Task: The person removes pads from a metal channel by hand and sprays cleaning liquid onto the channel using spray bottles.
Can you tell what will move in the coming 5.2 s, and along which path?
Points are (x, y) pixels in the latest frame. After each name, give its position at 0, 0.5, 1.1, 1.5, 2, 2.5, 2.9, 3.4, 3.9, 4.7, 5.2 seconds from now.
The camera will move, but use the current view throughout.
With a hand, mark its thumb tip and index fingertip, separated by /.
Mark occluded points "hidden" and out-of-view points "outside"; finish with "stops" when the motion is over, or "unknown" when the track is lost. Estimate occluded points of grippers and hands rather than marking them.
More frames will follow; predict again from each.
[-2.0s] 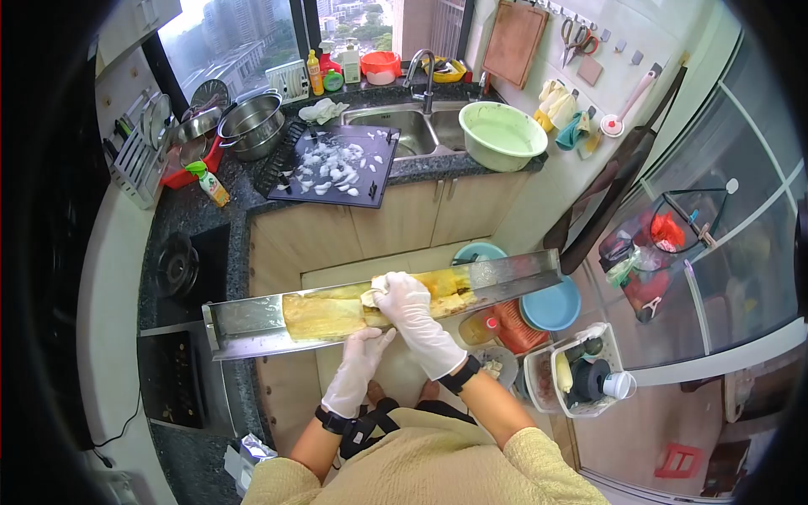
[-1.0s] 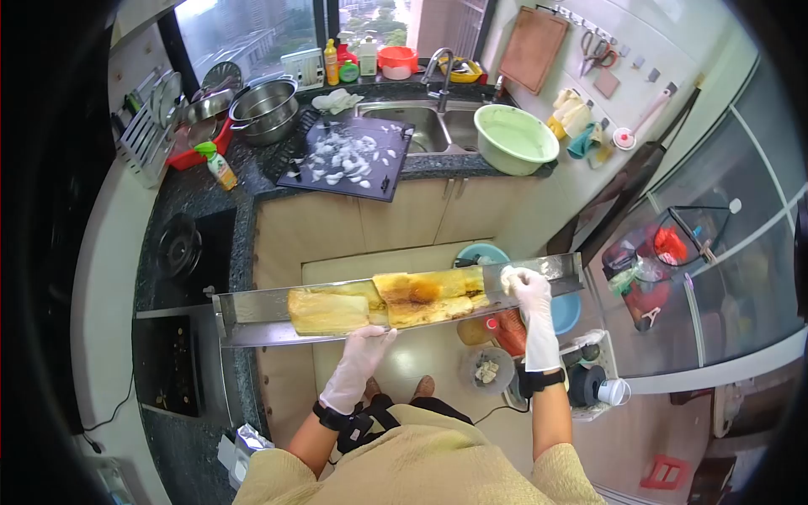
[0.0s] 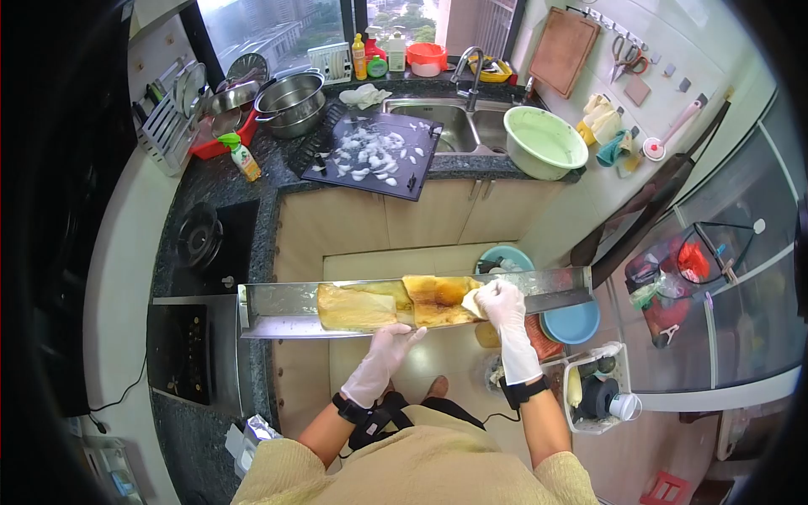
long metal channel: (417, 304) (414, 303) (437, 300) (431, 300) (407, 305) (391, 307) (393, 309) (404, 311) (419, 298) (411, 308) (424, 305)
greasy yellow pads: (401, 303) (378, 301) (392, 302) (394, 299) (382, 306) (367, 313) (376, 314) (381, 310) (406, 297) (419, 319) (419, 317)
crumpled white tissue: (475, 300) (385, 292) (441, 290) (518, 297) (380, 284) (316, 280) (320, 276) (410, 292) (471, 303) (357, 279) (361, 282)
left hand: (407, 326)/(404, 325) (420, 327)/(424, 323) (407, 324)/(411, 315) (409, 321)/(407, 318) (418, 323)/(424, 321) (416, 334)/(424, 322) (416, 334)/(424, 320) (404, 331)/(414, 317) (411, 322)/(420, 310) (424, 331)/(437, 321) (419, 328)/(429, 314)
right hand: (484, 289)/(487, 295) (393, 279)/(402, 280) (450, 274)/(461, 271) (528, 293)/(526, 292) (387, 279)/(380, 271) (329, 287)/(324, 283) (332, 281)/(327, 277) (419, 289)/(413, 291) (478, 311)/(463, 298) (367, 280)/(369, 278) (374, 293)/(372, 292)

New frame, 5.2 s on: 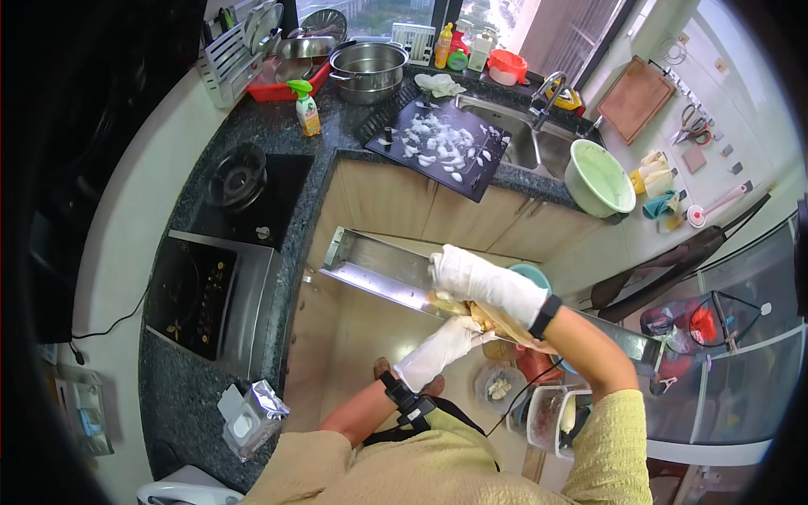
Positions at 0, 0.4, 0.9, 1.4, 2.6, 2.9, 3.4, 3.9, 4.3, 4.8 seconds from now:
long metal channel: (486, 307) (482, 300) (501, 306) (501, 311) (503, 316) (507, 318) (511, 325) (472, 298) (446, 289) (436, 294)
greasy yellow pads: (486, 318) (505, 313) (520, 318) (535, 339) (530, 347) (537, 344) (570, 357) (556, 391) (526, 386) (523, 376)
crumpled white tissue: (436, 270) (521, 299) (548, 327) (527, 303) (541, 323) (544, 327) (586, 367) (567, 410) (527, 399) hidden
left hand: (478, 328)/(487, 316) (464, 322)/(470, 313) (470, 321)/(472, 320) (486, 327)/(481, 333) (490, 341)/(476, 338) (478, 323)/(473, 326) (489, 338)/(482, 338) (438, 301)/(438, 297) (398, 292)/(396, 288) (384, 308)/(385, 306)
right hand: (446, 285)/(444, 284) (525, 310)/(522, 308) (554, 339)/(549, 331) (540, 314)/(537, 309) (523, 321)/(522, 325) (545, 340)/(545, 337) (585, 368)/(588, 359) (564, 407)/(572, 405) (530, 399)/(530, 400) (506, 396)/(513, 393)

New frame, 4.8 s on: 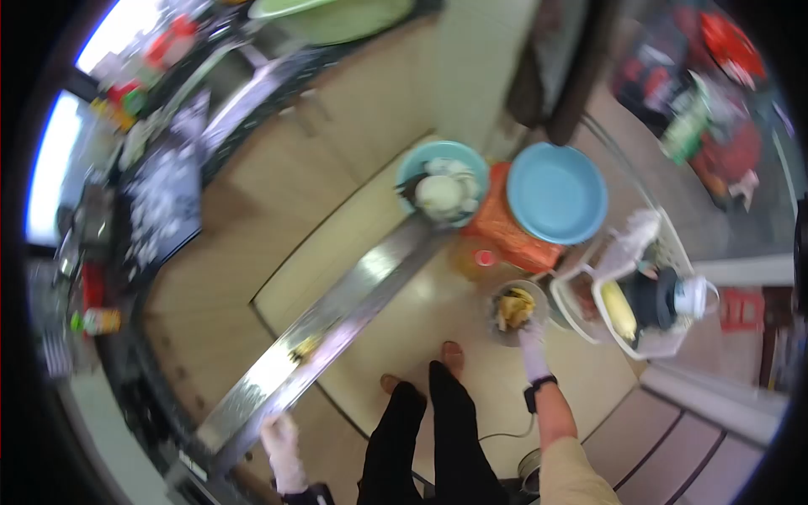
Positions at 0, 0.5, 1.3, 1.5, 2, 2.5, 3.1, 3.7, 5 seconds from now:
long metal channel: (316, 335) (259, 392) (157, 443) (121, 392) (103, 279) (132, 215) (150, 202) (140, 193) (140, 187)
beige wooden cabinet door: (366, 107) (366, 107) (366, 107) (366, 107) (366, 107) hidden hidden hidden (351, 97)
left hand: (278, 419)/(276, 416) (250, 457)/(244, 446) outside/(170, 487) (137, 458)/(131, 446) (102, 334)/(101, 331) (125, 248)/(128, 243) (149, 235)/(147, 234) (134, 229)/(142, 219) (270, 249)/(287, 270)
right hand: (521, 330)/(529, 318) (432, 404)/(435, 394) (305, 441)/(313, 424) (237, 378)/(243, 363) (157, 292)/(165, 284) (163, 163)/(169, 160) (155, 80)/(151, 117) (167, 78)/(153, 110) (324, 113)/(341, 108)

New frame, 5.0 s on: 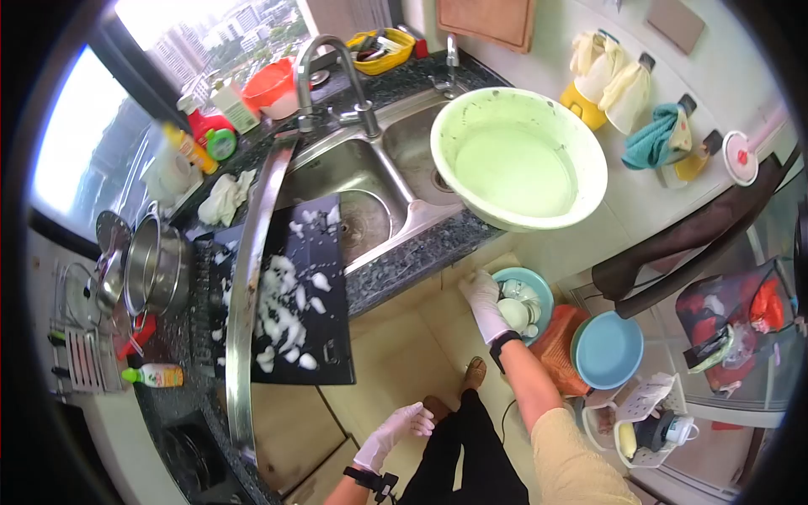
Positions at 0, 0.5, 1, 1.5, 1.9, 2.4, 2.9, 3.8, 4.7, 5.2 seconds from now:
long metal channel: (245, 280) (245, 280) (245, 280) (245, 280) (245, 280) (245, 280) (245, 280) (245, 280) (245, 280) (254, 315)
pink spray bottle with green trigger: hidden hidden hidden hidden hidden hidden (420, 324) (358, 466) (300, 463) (281, 476)
beige wooden cabinet door: (486, 259) (489, 256) (494, 269) (499, 265) (500, 265) (495, 263) (474, 264) (462, 300) stops
left hand: (418, 403)/(429, 418) (420, 353)/(429, 362) (451, 297)/(449, 290) (453, 270)/(449, 266) (454, 273)/(451, 269) (464, 278)/(460, 270) (412, 339)/(408, 333) (330, 491)/(322, 458) (241, 479)/(246, 471) (226, 460)/(240, 448)
right hand: (464, 273)/(476, 270) (462, 275)/(467, 270) (486, 293)/(491, 288) (483, 297)/(488, 292) (484, 296)/(489, 293) (487, 294)/(485, 288) (470, 280)/(477, 283) (391, 468)/(340, 441) (265, 465)/(251, 447) (250, 465)/(247, 451)

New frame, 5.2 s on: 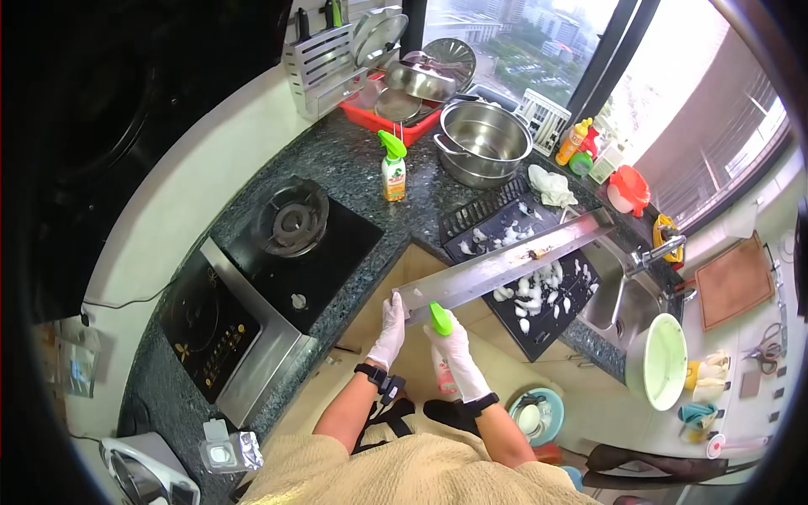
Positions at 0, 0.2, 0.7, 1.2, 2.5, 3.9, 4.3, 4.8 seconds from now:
long metal channel: (511, 263) (511, 263) (512, 264) (509, 261) (519, 248) (525, 245) (533, 241) (532, 241)
pink spray bottle with green trigger: (443, 357) (443, 358) (480, 354) (493, 341) (543, 309) (588, 277) (587, 281) (607, 255)
left hand: (396, 295)/(398, 297) (396, 291)/(398, 295) (406, 287)/(400, 285) (406, 282)/(391, 275) (399, 266)/(390, 257) (391, 260)/(391, 262) (398, 256)/(398, 256) (391, 262)/(390, 257)
right hand: (426, 326)/(438, 317) (427, 329)/(441, 320) (467, 320)/(481, 306) (487, 302)/(502, 297) (543, 265)/(549, 260) (605, 243)/(607, 246) (588, 242)/(589, 236) (622, 226)/(621, 231)

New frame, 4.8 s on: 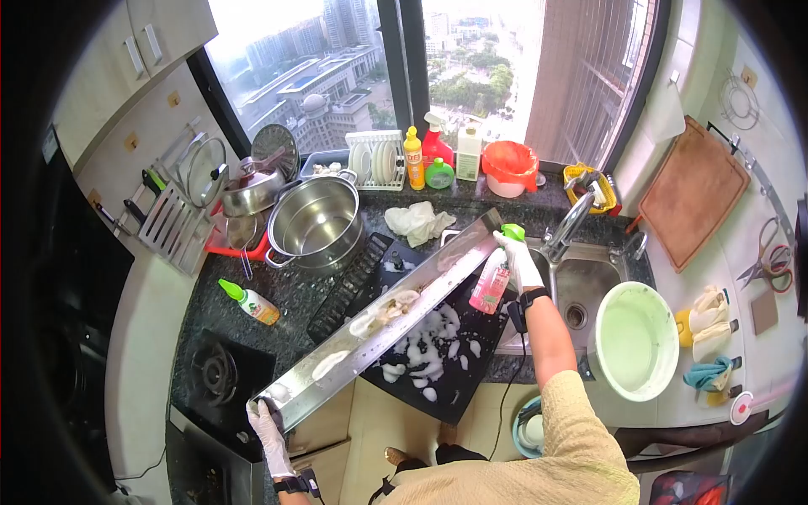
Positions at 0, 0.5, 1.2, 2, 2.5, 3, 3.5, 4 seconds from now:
long metal channel: (385, 317) (387, 317) (378, 325) (368, 335) (360, 342) (356, 346) (352, 352) (372, 339)
pink spray bottle with green trigger: (494, 275) (501, 281) (486, 319) (453, 371) (435, 394) (360, 431) (400, 402) (417, 415)
left hand: (262, 400)/(260, 397) (262, 400)/(258, 395) (263, 396)/(261, 394) (269, 395)/(262, 389) (269, 396)/(260, 389) (278, 399)/(276, 398) (277, 400)/(276, 399) (286, 401)/(288, 400)
right hand: (497, 231)/(500, 236) (502, 239)/(506, 243) (476, 274)/(479, 274) (423, 340)/(426, 331) (401, 361)/(408, 341) (321, 410)/(318, 390) (373, 366)/(383, 353) (424, 369)/(428, 358)

